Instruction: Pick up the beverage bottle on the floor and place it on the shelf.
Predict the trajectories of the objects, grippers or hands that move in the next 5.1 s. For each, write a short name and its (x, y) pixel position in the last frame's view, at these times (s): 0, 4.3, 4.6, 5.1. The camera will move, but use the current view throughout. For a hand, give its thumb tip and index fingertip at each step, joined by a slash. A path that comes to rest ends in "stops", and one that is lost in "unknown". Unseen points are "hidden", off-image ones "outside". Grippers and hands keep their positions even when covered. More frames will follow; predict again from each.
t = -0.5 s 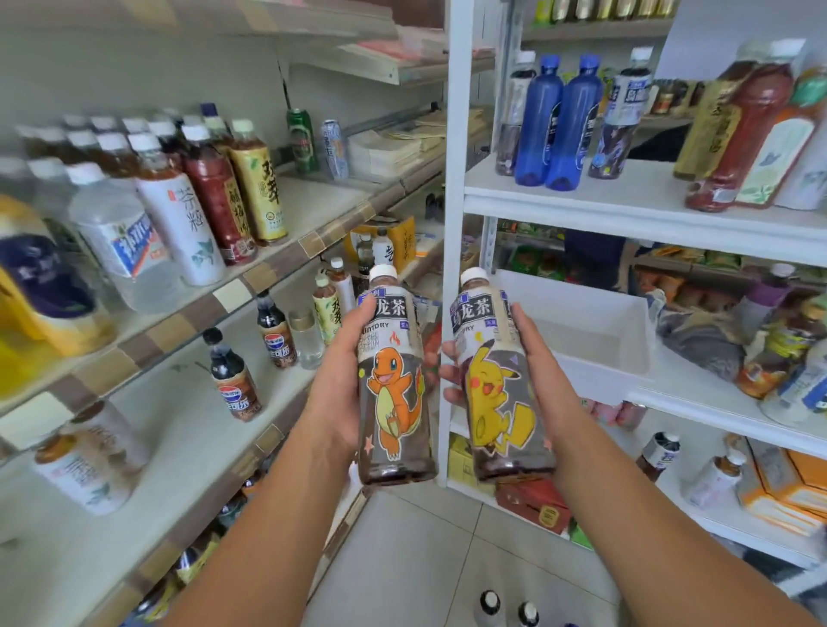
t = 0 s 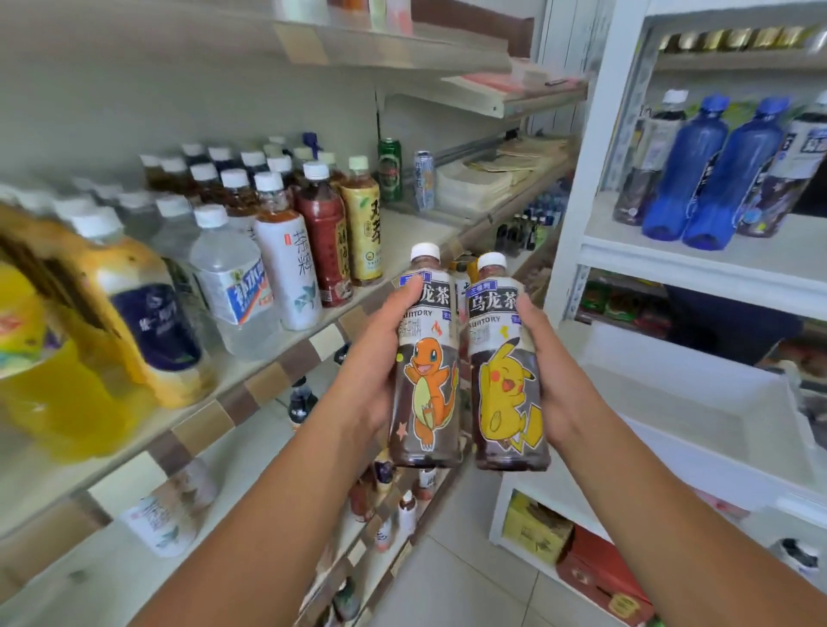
Charmander oolong tea bottle: (425, 362) (311, 153) hidden hidden
Pikachu oolong tea bottle: (504, 368) (346, 158) (346, 158) hidden
left hand: (427, 283)/(457, 302) (314, 99)/(301, 123) (360, 97)/(334, 107) (495, 179)/(493, 161)
right hand: (508, 297)/(466, 314) (358, 212)/(349, 185) (390, 179)/(386, 158) (518, 235)/(525, 213)

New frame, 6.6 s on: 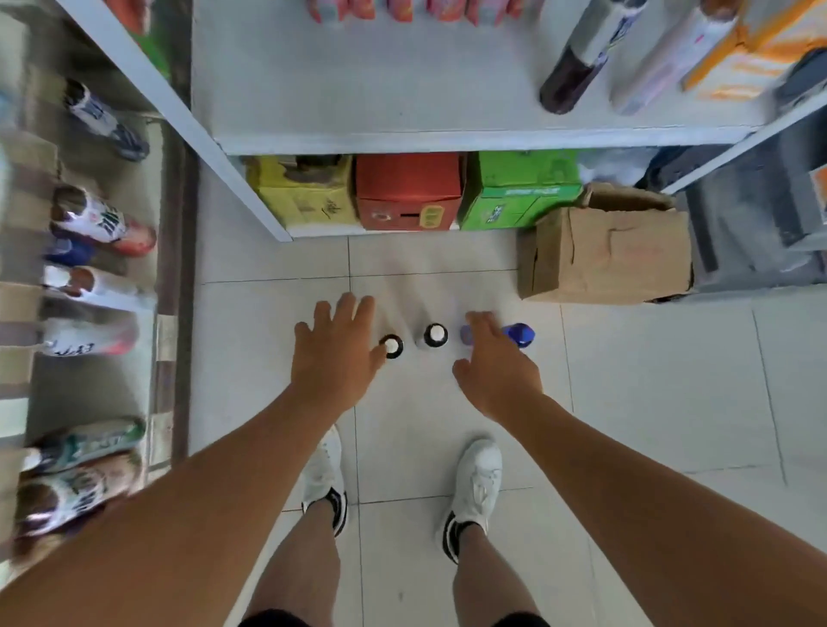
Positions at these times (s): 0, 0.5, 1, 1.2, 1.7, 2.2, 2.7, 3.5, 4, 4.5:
Pikachu oolong tea bottle: (390, 346) (390, 346) (383, 358) (368, 372) (51, 547) hidden hidden hidden hidden hidden
Pikachu oolong tea bottle: (432, 337) (432, 337) (432, 360) (427, 380) (363, 513) hidden hidden hidden hidden hidden
left hand: (383, 343)/(365, 297) (398, 375)/(381, 338) (394, 373)/(383, 349) (386, 387)/(370, 360) (12, 538)/outside unknown
right hand: (467, 361)/(469, 327) (427, 359)/(453, 326) (428, 371)/(440, 349) (422, 386)/(435, 361) (356, 484)/(335, 371) unknown

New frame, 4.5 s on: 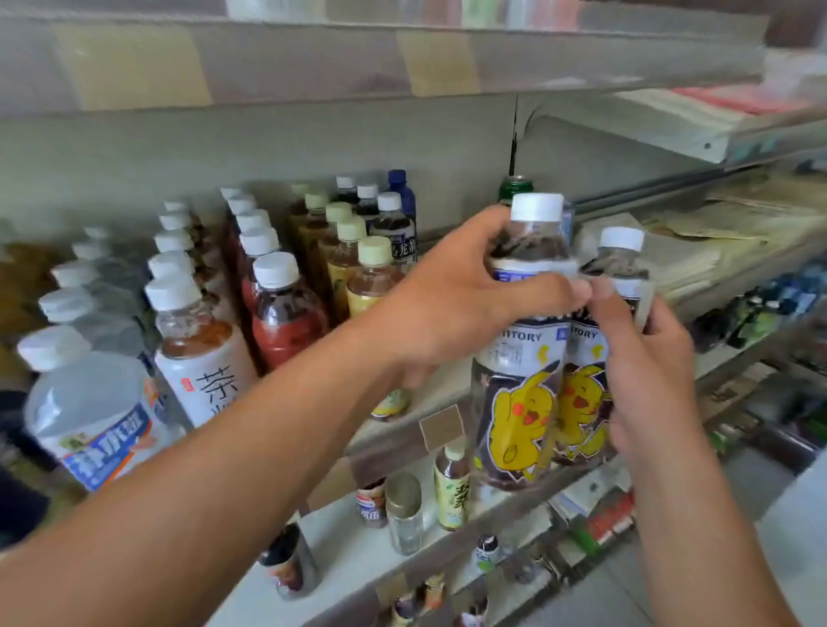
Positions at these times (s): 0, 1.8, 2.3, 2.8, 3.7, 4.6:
Pikachu oolong tea bottle: (523, 346) hidden hidden (410, 250) hidden hidden
Pikachu oolong tea bottle: (594, 352) (466, 296) (460, 300) (460, 300) (421, 325) hidden
right hand: (589, 271)/(583, 277) (453, 294)/(445, 278) (452, 295)/(442, 282) (469, 279)/(449, 285) outside unknown

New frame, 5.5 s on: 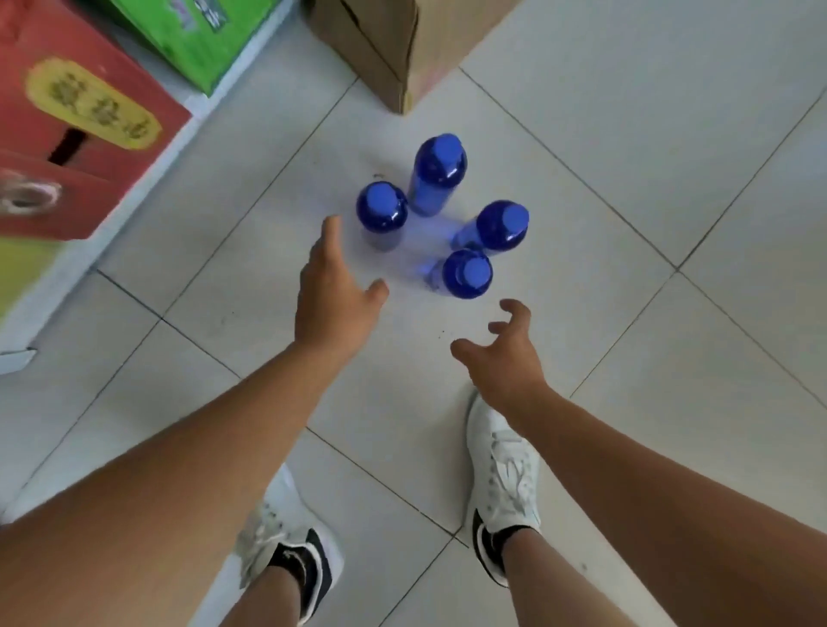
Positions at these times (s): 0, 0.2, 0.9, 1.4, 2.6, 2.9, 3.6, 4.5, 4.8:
blue Bolsa soda bottle: (382, 215) (385, 238) hidden hidden hidden hidden hidden hidden hidden
left hand: (383, 279)/(341, 217) (411, 246)/(374, 196) (351, 389)/(229, 276) unknown
right hand: (458, 341)/(501, 301) (425, 299)/(474, 261) (436, 425)/(530, 331) unknown

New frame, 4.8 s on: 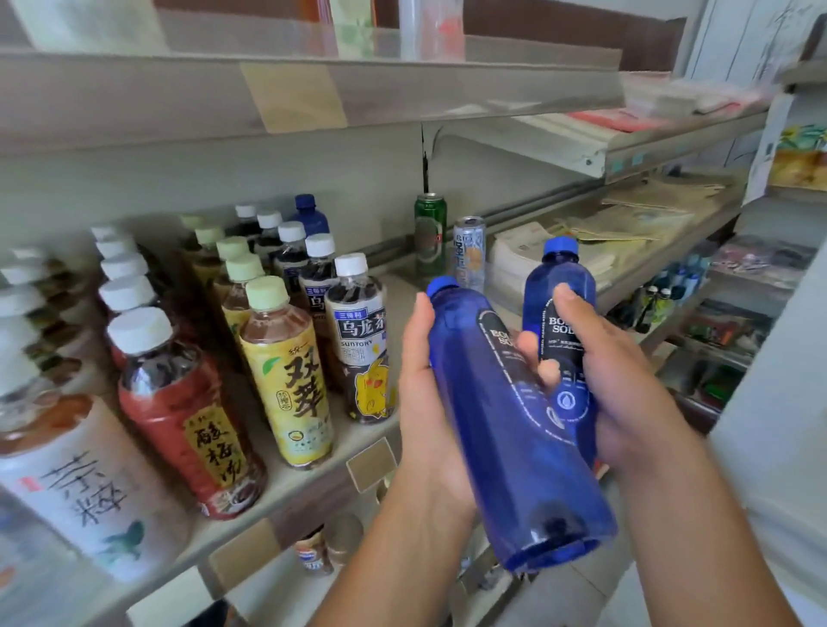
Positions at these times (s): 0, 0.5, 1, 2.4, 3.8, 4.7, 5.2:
blue Bolsa soda bottle: (510, 427) (527, 400) (460, 265) (332, 259) (321, 229) stops
blue Bolsa soda bottle: (563, 349) (567, 320) (532, 318) (377, 244) (350, 244) stops
left hand: (444, 289)/(524, 342) (517, 249)/(565, 314) (509, 211)/(489, 201) (329, 218)/(339, 208) (347, 186)/(350, 179) outside/(773, 533) unknown
right hand: (553, 290)/(538, 307) (541, 278)/(533, 293) (521, 276)/(516, 277) (367, 245)/(357, 231) (385, 260)/(383, 238) outside unknown

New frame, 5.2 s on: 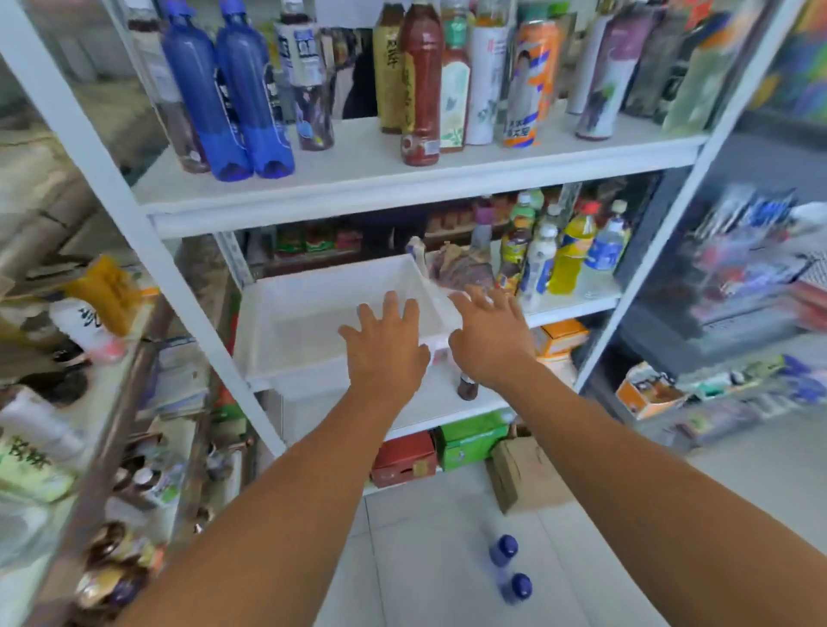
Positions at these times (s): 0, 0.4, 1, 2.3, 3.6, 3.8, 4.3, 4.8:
blue Bolsa soda bottle: (503, 551) (503, 551) (503, 551) (472, 547) (230, 405) (92, 397) outside outside
blue Bolsa soda bottle: (517, 588) (517, 588) (517, 588) (524, 565) (316, 343) (205, 333) outside outside
left hand: (425, 341)/(409, 297) (512, 423)/(498, 389) (505, 545)/(499, 519) (492, 567)/(468, 534) (190, 315)/(228, 329) (67, 301)/(73, 306) outside outside
right hand: (457, 330)/(452, 291) (564, 424)/(560, 396) (547, 575)/(550, 545) (508, 574)/(534, 558) (271, 299)/(278, 283) (143, 288)/(157, 269) outside outside

